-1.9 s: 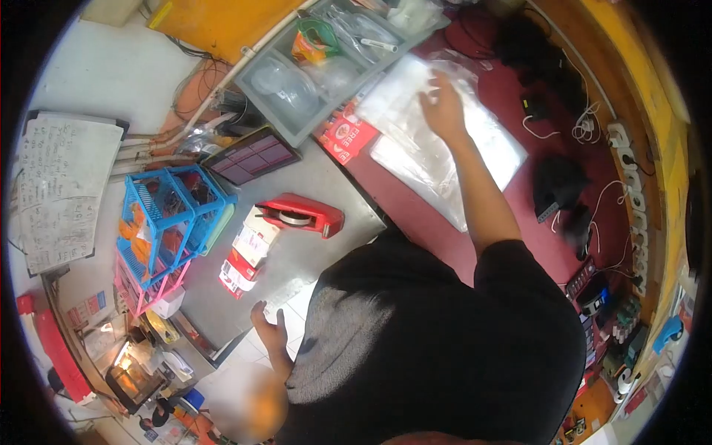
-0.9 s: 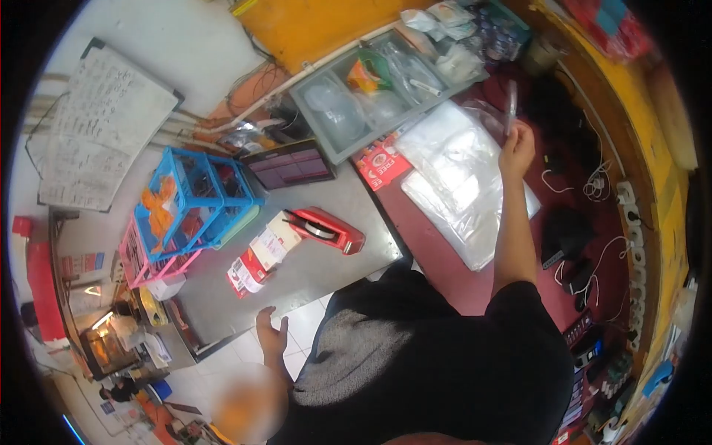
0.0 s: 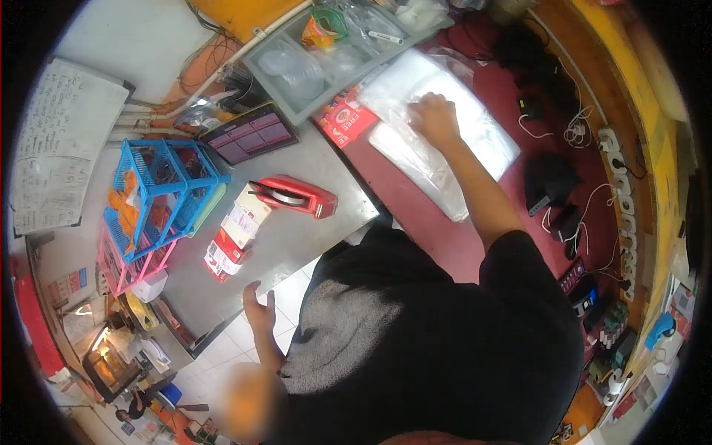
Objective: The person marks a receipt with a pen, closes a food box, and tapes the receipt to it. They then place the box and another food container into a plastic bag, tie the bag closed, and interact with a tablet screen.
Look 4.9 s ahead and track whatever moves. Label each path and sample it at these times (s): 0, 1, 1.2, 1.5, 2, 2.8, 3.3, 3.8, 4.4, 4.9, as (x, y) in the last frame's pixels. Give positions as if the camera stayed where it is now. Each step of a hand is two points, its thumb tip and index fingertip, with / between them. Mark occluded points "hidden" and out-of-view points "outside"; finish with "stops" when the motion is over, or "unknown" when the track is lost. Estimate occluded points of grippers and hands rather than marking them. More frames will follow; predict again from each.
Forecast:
clear plastic carrier bag: hidden hidden hidden hidden hidden (401, 114) (237, 154) (159, 306) (135, 308) (168, 288)
clear plastic bag: (414, 145) (411, 124) (391, 106) (292, 268) (213, 251) (196, 302) (176, 283) stops
left hand: (271, 294)/(258, 284) (275, 280)/(264, 268) (270, 261)/(256, 248) (299, 239)/(281, 211) (213, 267)/(221, 249) (194, 309)/(197, 295) (164, 288)/(155, 293) (158, 305)/(167, 294) (140, 319)/(147, 308) (172, 308)/(168, 304)
right hand: (418, 120)/(416, 110) (427, 106)/(428, 104) (425, 96)/(423, 92) (289, 250)/(279, 248) (416, 129)/(410, 121) (415, 127)/(415, 122) (237, 153)/(244, 143) (142, 296)/(131, 274) (153, 312)/(154, 308) (176, 305)/(177, 301)

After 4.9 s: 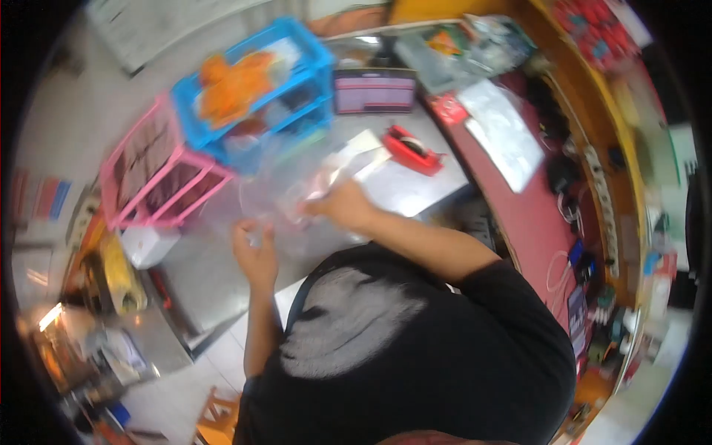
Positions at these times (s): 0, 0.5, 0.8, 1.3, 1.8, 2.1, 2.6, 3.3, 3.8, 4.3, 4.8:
clear plastic carrier bag: (287, 184) (327, 212) (314, 213) (282, 191) (288, 185) (258, 188) (312, 176) (380, 144) (411, 122) (416, 140) (424, 134)
crumpled clear pack of plastic gloves: (456, 70) (456, 70) (456, 70) (456, 70) (456, 70) (456, 70) (456, 70) (456, 70) (456, 70) (456, 70) (477, 44)
left hand: (266, 225)/(250, 224) (296, 207)/(299, 221) (304, 211)/(298, 230) (242, 198)/(241, 211) (231, 190)/(231, 200) (201, 194)/(196, 185) (334, 213)/(331, 182) (374, 213)/(360, 190) (371, 169)/(356, 171) (403, 170)/(387, 172) (409, 163)/(398, 172)
right hand: (301, 208)/(310, 199) (305, 230)/(308, 223) (310, 207)/(314, 201) (328, 205)/(322, 183) (348, 150)/(367, 151) (351, 160)/(360, 140) (373, 113)/(369, 107) (409, 119)/(404, 109) (456, 99)/(451, 95) (473, 58)/(474, 59) (491, 53)/(491, 49)

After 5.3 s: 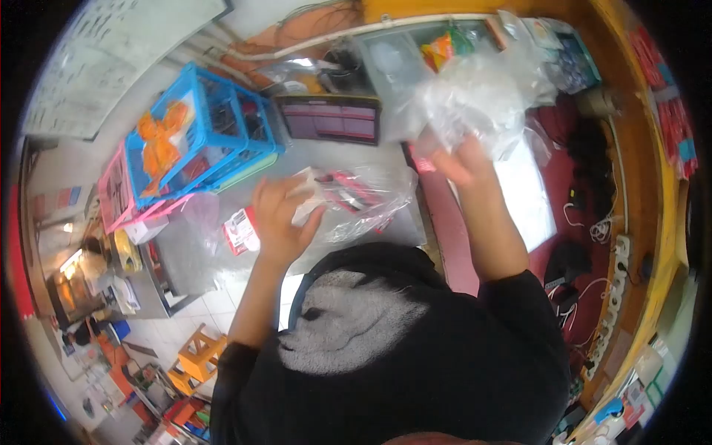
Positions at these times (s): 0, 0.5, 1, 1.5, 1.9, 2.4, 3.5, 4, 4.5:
red and white food box: (244, 229) (244, 229) (244, 229) (244, 229) (244, 229) (243, 230) (221, 287) (190, 284) (205, 276)
clear plastic carrier bag: (358, 204) (358, 204) (358, 204) (327, 219) (269, 254) (210, 300) (163, 318) (150, 312) (163, 296)
crumpled clear pack of plastic gloves: (476, 98) (369, 92) (452, 66) (453, 81) stops
thin translucent plastic glove: hidden (297, 122) (261, 163) (315, 224) (262, 276) (222, 302) hidden hidden hidden
left hand: (321, 210)/(308, 189) (282, 164)/(302, 176) (283, 187)/(281, 178) (291, 231)/(271, 220) (231, 278)/(238, 281) (187, 301)/(191, 307) (139, 329)/(148, 325) (142, 309)/(149, 300) (180, 306)/(175, 301)
right hand: (459, 116)/(436, 99) (406, 117)/(404, 100) (473, 95)/(474, 80) (386, 174)/(381, 164) (283, 262)/(275, 261) (248, 247)/(218, 226) (210, 300)/(197, 292) (207, 303)/(209, 297) (204, 283)/(191, 266)

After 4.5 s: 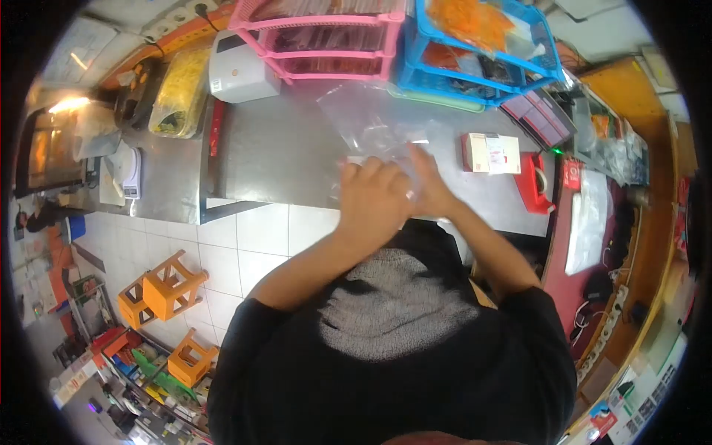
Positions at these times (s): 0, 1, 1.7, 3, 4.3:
red and white food box: (378, 178) (365, 185) (344, 160) (434, 180) (434, 180)
clear plastic carrier bag: (380, 167) (419, 195) (510, 190) (452, 166) (452, 163)
left hand: (406, 198)/(408, 186) (429, 213)/(440, 176) (387, 131)/(344, 87) (429, 194)/(419, 189) (433, 183)/(431, 187)
right hand: (397, 185)/(401, 153) (415, 186)/(405, 166) (434, 177)/(436, 118) (574, 119)/(571, 118) (576, 133)/(575, 134)

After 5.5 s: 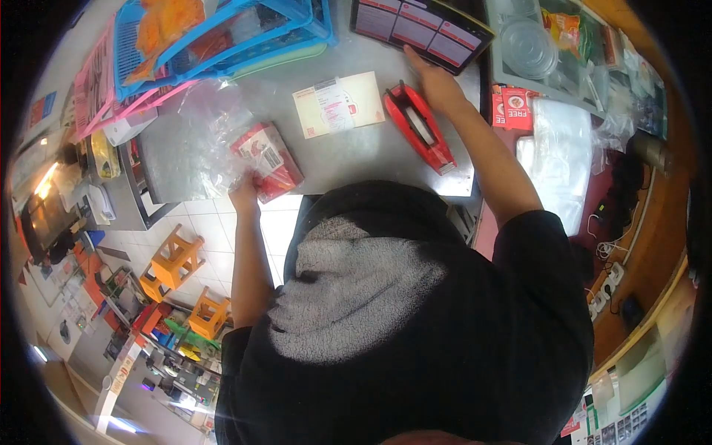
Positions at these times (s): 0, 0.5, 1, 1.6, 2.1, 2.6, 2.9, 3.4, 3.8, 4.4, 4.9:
red and white food box: (267, 162) (267, 162) (267, 162) (267, 162) (267, 162) (239, 168) (184, 174) (87, 283) (90, 295) (185, 228) (298, 238)
clear plastic carrier bag: (245, 161) (244, 160) (245, 170) (242, 194) (226, 207) (201, 204) (137, 243) (95, 352) (99, 358) (148, 297) (282, 273)
left hand: (250, 169)/(252, 171) (250, 178)/(245, 169) (246, 177)/(245, 165) (249, 183)/(249, 174) (234, 184)/(239, 176) (234, 178)/(239, 167) (187, 200)/(185, 188) (126, 319)/(114, 319) (135, 329)/(123, 325) (167, 210)/(160, 194) (278, 222)/(296, 210)
right hand: (425, 83)/(409, 47) (424, 82)/(407, 46) (439, 82)/(428, 63) (268, 151)/(270, 151) (261, 168)/(260, 161) (239, 198)/(225, 192) (188, 231)/(175, 233) (124, 328)/(116, 331) (124, 332)/(110, 334) (201, 261)/(200, 252) (323, 230)/(339, 221)

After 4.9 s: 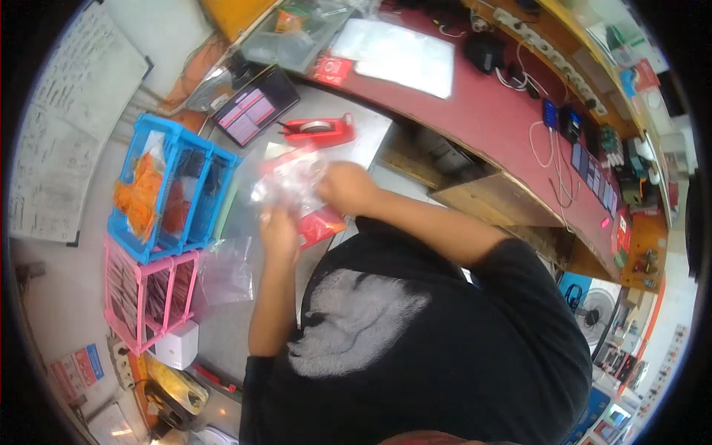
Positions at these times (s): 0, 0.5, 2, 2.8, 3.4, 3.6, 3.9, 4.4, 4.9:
red and white food box: (309, 206) (425, 127) (485, 99) stops
clear plastic carrier bag: (291, 187) (433, 123) (489, 89) stops
clear plastic bag: (226, 275) (226, 275) (254, 229) (284, 269) (260, 262) (263, 275) (265, 269) (254, 254) (240, 215)
left hand: (279, 194)/(284, 184) (291, 202)/(281, 188) (227, 237)/(233, 247) (248, 305)/(249, 312) (247, 304)/(250, 301) (245, 299)/(246, 294) (245, 302)/(246, 312) (222, 297)/(222, 313) (186, 295)/(181, 300)
right hand: (321, 192)/(322, 180) (439, 121)/(425, 119) (232, 249)/(240, 235) (245, 308)/(243, 310) (248, 300)/(238, 293) (250, 311)/(244, 308) (237, 283)/(240, 287) (266, 269)/(261, 258) (223, 209)/(212, 206)

